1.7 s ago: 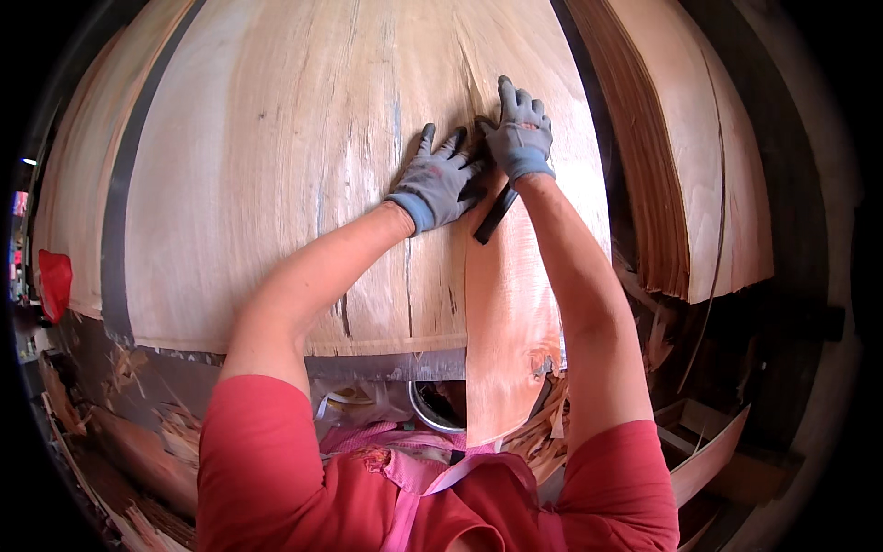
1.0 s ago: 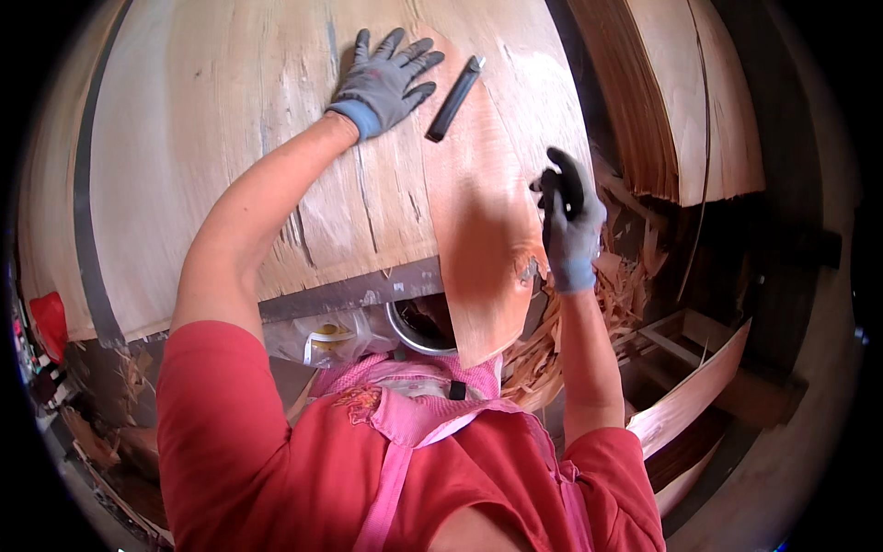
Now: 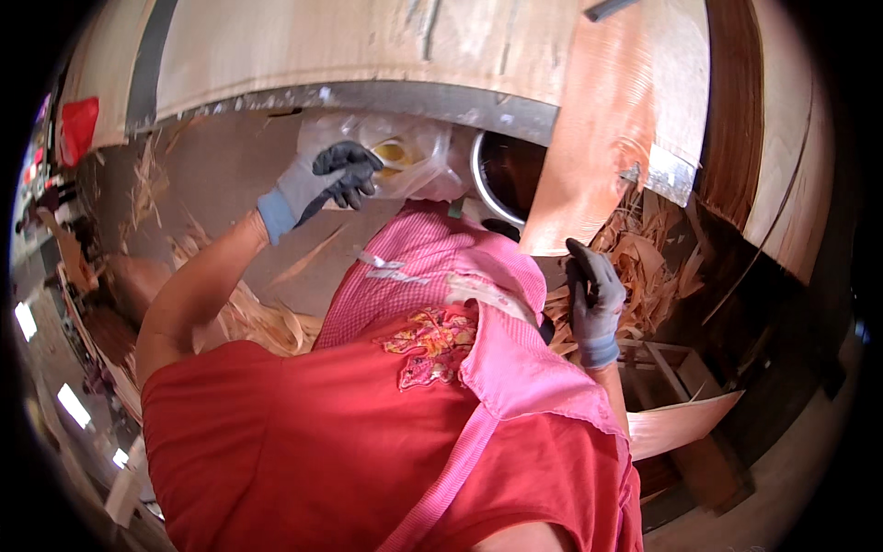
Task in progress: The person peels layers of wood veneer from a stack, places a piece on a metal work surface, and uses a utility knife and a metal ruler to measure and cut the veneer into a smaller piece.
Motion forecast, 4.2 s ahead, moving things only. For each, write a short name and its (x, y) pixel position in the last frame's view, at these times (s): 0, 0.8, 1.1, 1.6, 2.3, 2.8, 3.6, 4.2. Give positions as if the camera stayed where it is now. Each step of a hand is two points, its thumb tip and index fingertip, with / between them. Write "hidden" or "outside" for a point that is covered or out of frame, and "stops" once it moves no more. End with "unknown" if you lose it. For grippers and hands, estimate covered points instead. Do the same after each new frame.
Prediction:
short white tape strip: (379, 261) (323, 195) (367, 72) (575, 81) (647, 118) (631, 109) (616, 96) (613, 102)
left hand: (367, 174)/(378, 165) (315, 176)/(342, 174) (400, 46)/(413, 47) (614, 87)/(619, 94) (631, 112)/(633, 117) (586, 92)/(572, 98) (571, 92)/(550, 96) (557, 77)/(540, 57)
right hand: (577, 271)/(575, 242) (536, 253)/(526, 224) (575, 158)/(584, 121) (657, 170)/(698, 157) (619, 150)/(672, 135) (623, 147)/(645, 127) (608, 62)/(641, 43) (607, 62)/(638, 46)

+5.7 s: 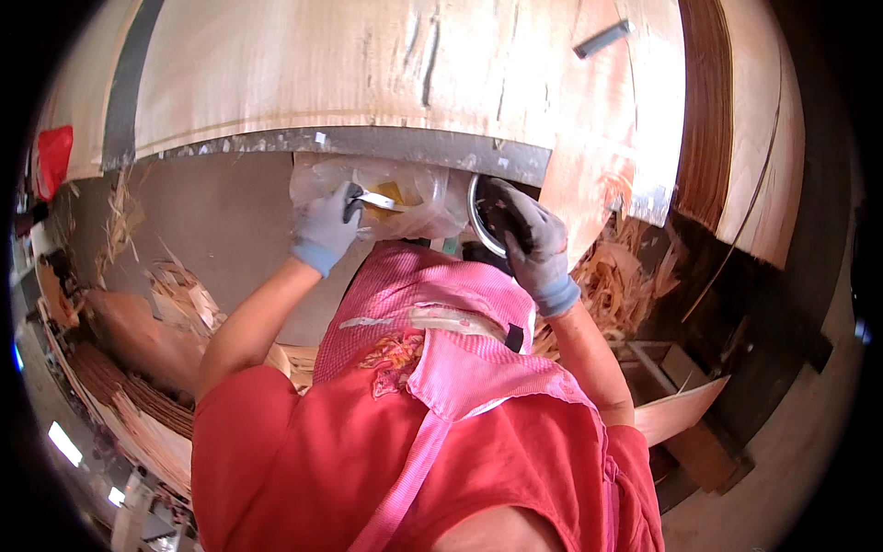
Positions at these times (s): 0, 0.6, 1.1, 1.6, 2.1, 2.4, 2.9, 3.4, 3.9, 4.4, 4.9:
long white tape strip: (377, 200) (381, 228) (364, 266) (627, 345) hidden hidden hidden (479, 298) (547, 290) (534, 217) (538, 214)
left hand: (356, 207)/(354, 193) (364, 234)/(362, 202) (352, 217)/(326, 159) (424, 252)/(437, 246) (420, 322)/(432, 304) (404, 311)/(427, 298) (398, 239)/(418, 231) (430, 296)/(457, 264) (482, 218)/(490, 214) (494, 179)/(485, 174) (446, 177)/(441, 162)
right hand: (500, 218)/(502, 181) (394, 245)/(384, 197) (452, 300)/(453, 71) (737, 488)/(756, 464) (453, 334)/(456, 292) (431, 319)/(429, 303) (483, 303)/(469, 290) (497, 311)/(524, 260) (584, 334)/(598, 319) (457, 227)/(508, 194) (450, 226)/(486, 186)

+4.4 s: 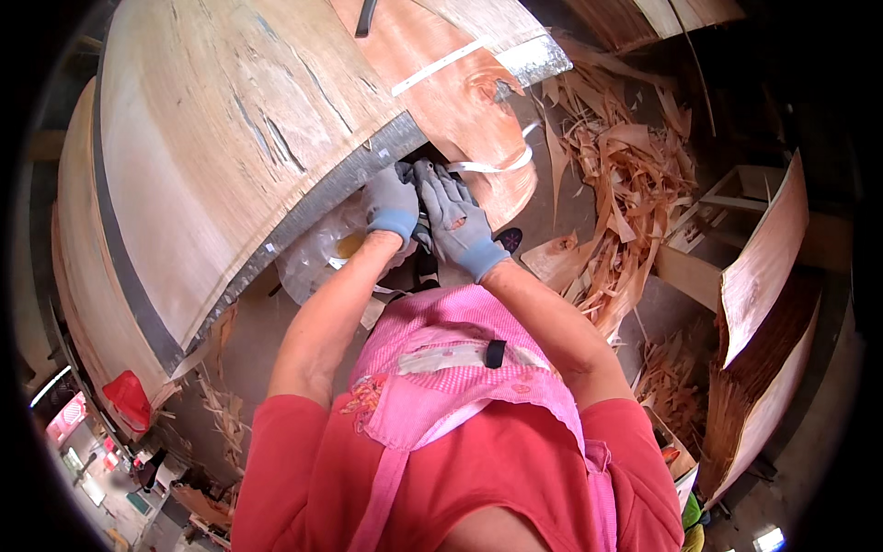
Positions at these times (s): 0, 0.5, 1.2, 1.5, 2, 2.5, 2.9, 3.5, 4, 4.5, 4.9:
long white tape strip: (469, 167) (469, 161) (469, 180) (458, 238) (499, 172) (374, 193) (246, 310) (400, 236) (659, 142) outside outside
left hand: (415, 170)/(411, 173) (380, 201)/(370, 194) (387, 217)/(381, 202) (382, 237)/(378, 230) (409, 184)/(405, 177) (263, 232)/(258, 222) (204, 374)/(201, 381) (578, 288)/(582, 273) (662, 137)/(658, 115) outside/(640, 1) outside
right hand: (414, 228)/(422, 170) (416, 231)/(408, 180) (411, 242)/(409, 183) (526, 250)/(513, 223) (431, 235)/(436, 175) (436, 224)/(428, 181) (428, 240)/(414, 197) (597, 299)/(579, 274) (662, 173)/(657, 164) outside outside

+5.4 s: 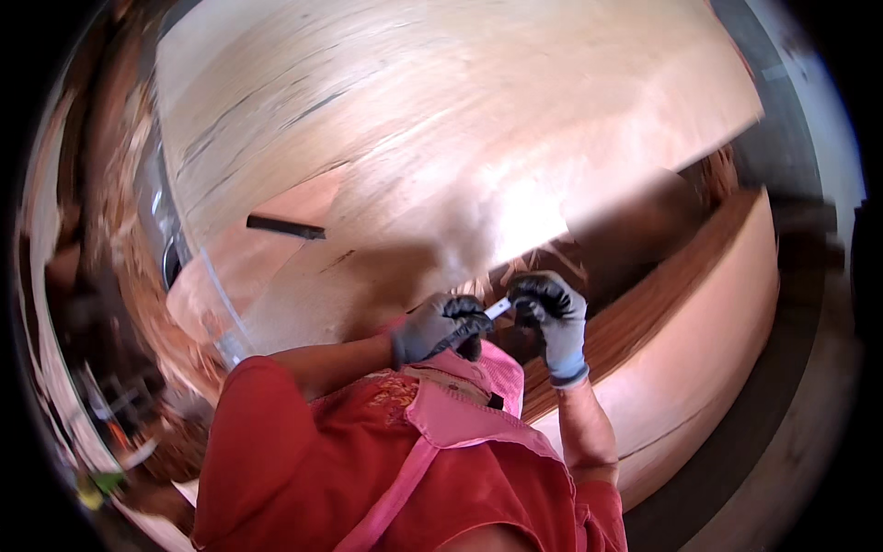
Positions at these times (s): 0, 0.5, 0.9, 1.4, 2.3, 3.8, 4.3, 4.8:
long white tape strip: (494, 310) (442, 283) (364, 227) (398, 246) (402, 266) (398, 262) (361, 198) (369, 308)
left hand: (479, 328)/(482, 332) (450, 290)/(459, 297) (355, 196)/(366, 198) (354, 174)/(370, 180) (366, 210)/(379, 211) (358, 210)/(369, 204) (354, 182)/(369, 187) (306, 262)/(319, 261)
right hand: (520, 303)/(517, 284) (456, 153)/(442, 116) (436, 129)/(415, 98) (291, 156)/(264, 138) (289, 190)/(257, 165) (321, 132)/(303, 91) (254, 187)/(223, 176) (223, 244)/(193, 222)

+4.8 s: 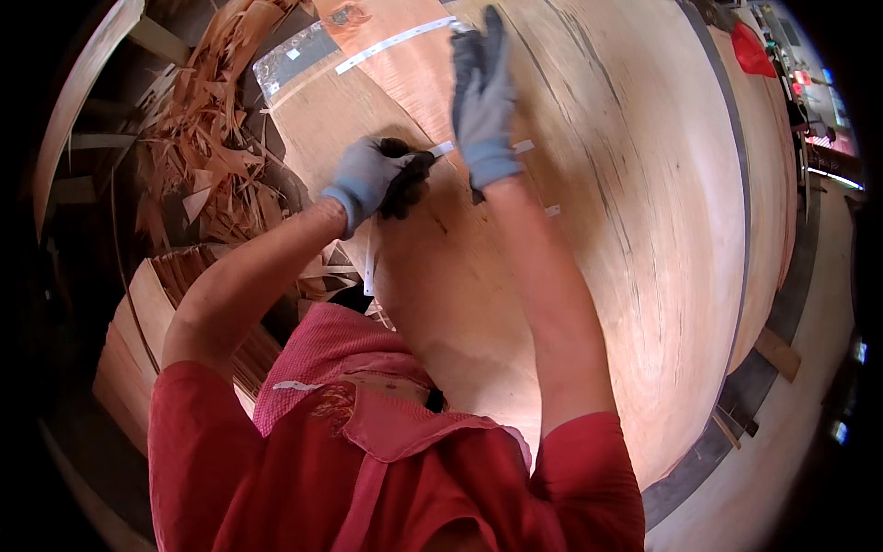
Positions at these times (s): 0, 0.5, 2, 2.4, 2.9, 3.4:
black utility knife: (476, 193) (476, 193) (476, 193) (476, 193) (476, 193) (496, 146)
long white tape strip: (373, 235) (405, 244) (312, 127) (312, 132) (385, 56) (157, 184)
left hand: (425, 156)/(424, 169) (393, 246)/(409, 253) (405, 45)/(415, 53) (397, 61)/(392, 77) (391, 57)/(398, 77) (160, 239)/(164, 240)
right hand: (465, 55)/(499, 20) (462, 43)/(473, 21) outside outside (447, 58)/(465, 30) (481, 166)/(509, 146)

